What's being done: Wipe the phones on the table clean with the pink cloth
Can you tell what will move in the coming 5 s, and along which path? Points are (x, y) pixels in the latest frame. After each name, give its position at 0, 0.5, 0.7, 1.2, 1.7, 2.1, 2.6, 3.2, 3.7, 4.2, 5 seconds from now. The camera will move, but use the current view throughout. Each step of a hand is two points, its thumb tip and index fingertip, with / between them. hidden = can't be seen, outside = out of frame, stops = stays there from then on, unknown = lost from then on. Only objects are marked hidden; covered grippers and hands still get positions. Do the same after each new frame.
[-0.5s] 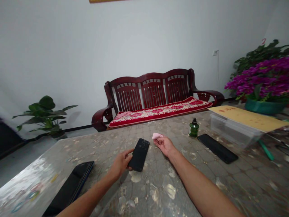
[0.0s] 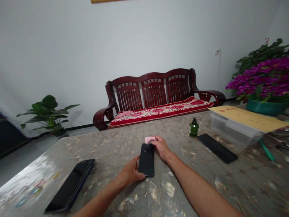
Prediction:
small pink cloth: (149, 140) (149, 142) (149, 141) (152, 140) (150, 147) (146, 148) (145, 147) (150, 145) (152, 147) (150, 148) (149, 147)
left hand: (144, 179)/(145, 159) (144, 181)/(145, 159) (145, 180)/(145, 160) (146, 179)/(148, 161) (143, 180)/(148, 167) stops
right hand: (151, 143)/(149, 140) (151, 145)/(148, 142) (150, 143)/(148, 140) (153, 140)/(152, 139) (153, 148)/(147, 148) (148, 149)/(145, 151) (147, 149)/(144, 150) (153, 146)/(149, 147) (155, 148)/(152, 150) (154, 150)/(149, 150) (152, 148)/(148, 149)

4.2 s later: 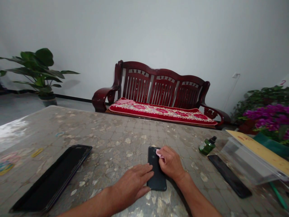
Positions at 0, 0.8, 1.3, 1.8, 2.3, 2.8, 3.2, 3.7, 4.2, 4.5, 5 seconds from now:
small pink cloth: (159, 153) (158, 151) (158, 150) (155, 153) (153, 156) (153, 158) (153, 157) (155, 156) (155, 151) (153, 154) (154, 154)
right hand: (163, 157)/(157, 155) (162, 155)/(156, 153) (161, 153)/(156, 152) (158, 156)/(153, 156) (156, 158)/(151, 158) (157, 160)/(152, 160) (157, 160)/(151, 158) (159, 160)/(153, 158) (158, 154)/(153, 152) (155, 156)/(151, 155) (156, 157)/(151, 155)

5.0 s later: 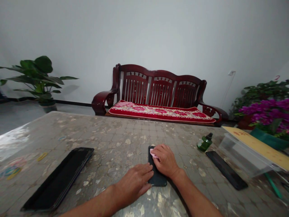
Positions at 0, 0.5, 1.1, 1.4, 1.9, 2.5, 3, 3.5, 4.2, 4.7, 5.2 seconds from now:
dark blue smartphone: (155, 167) (155, 167) (157, 166) (156, 166) (157, 165) (155, 165) (155, 166) (153, 160) (149, 163) (145, 164) (148, 163)
small pink cloth: (154, 153) (153, 153) (160, 149) (155, 154) (160, 156) (168, 146) (173, 143) (169, 146) (162, 151) (149, 160) (153, 158)
left hand: (150, 186)/(155, 176) (149, 186)/(155, 176) (149, 186)/(155, 175) (150, 186)/(155, 176) (150, 184)/(155, 176) (140, 159)/(154, 154) (144, 156)/(162, 155) (143, 166)/(142, 155) (137, 173)/(141, 153) stops
right hand: (156, 155)/(151, 154) (156, 156)/(151, 155) (162, 151)/(157, 150) (158, 156)/(154, 155) (161, 158)/(158, 159) (171, 145)/(168, 145) (176, 143)/(173, 141) unknown

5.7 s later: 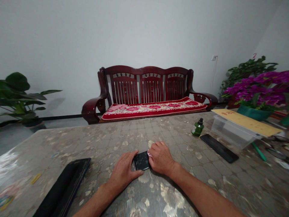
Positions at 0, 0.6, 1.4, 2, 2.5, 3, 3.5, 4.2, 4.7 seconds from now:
small pink cloth: (149, 154) (151, 153) (155, 151) (154, 152) (156, 151) (156, 150) (156, 151) (155, 153) (159, 150)
right hand: (150, 156)/(150, 156) (151, 155)/(151, 155) (155, 151)/(156, 152) (154, 153)/(155, 154) (155, 152)/(156, 153) (155, 152)/(156, 153) (155, 152)/(156, 153) (155, 154)/(157, 156) (162, 152)/(159, 153)

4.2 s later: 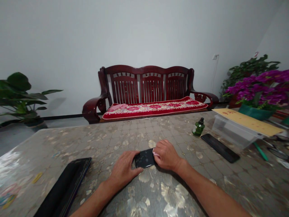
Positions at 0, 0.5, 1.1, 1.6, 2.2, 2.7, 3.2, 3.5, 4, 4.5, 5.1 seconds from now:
dark blue smartphone: (149, 158) (149, 157) (147, 156) (145, 152) (147, 155) (151, 160) stops
small pink cloth: (155, 153) (159, 149) (160, 155) (155, 151) (155, 147) (152, 152) (152, 154) (154, 148) (154, 147) (151, 149) (151, 146)
left hand: (138, 167)/(140, 154) (139, 167)/(140, 155) (137, 166)/(138, 154) (136, 162)/(135, 153) (142, 172)/(139, 159) (145, 177)/(147, 164) (144, 177)/(149, 164) (145, 177)/(148, 164) (144, 176)/(149, 165) (146, 176)/(149, 165) (148, 177)/(150, 166)
right hand: (156, 154)/(157, 156) (162, 152)/(159, 152) (163, 156)/(159, 157) (158, 153)/(155, 154) (157, 149)/(153, 150) (155, 155)/(152, 156) (155, 156)/(152, 156) (157, 151)/(154, 152) (156, 150)/(153, 151) (153, 152)/(149, 152) (151, 148)/(148, 149)

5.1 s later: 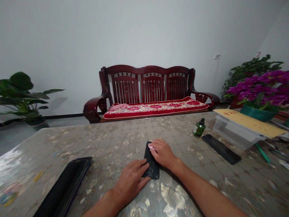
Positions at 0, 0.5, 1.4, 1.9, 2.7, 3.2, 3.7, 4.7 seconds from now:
small pink cloth: (151, 146) (152, 147) (151, 150) (149, 149) (146, 152) (146, 152) (147, 147) (150, 145)

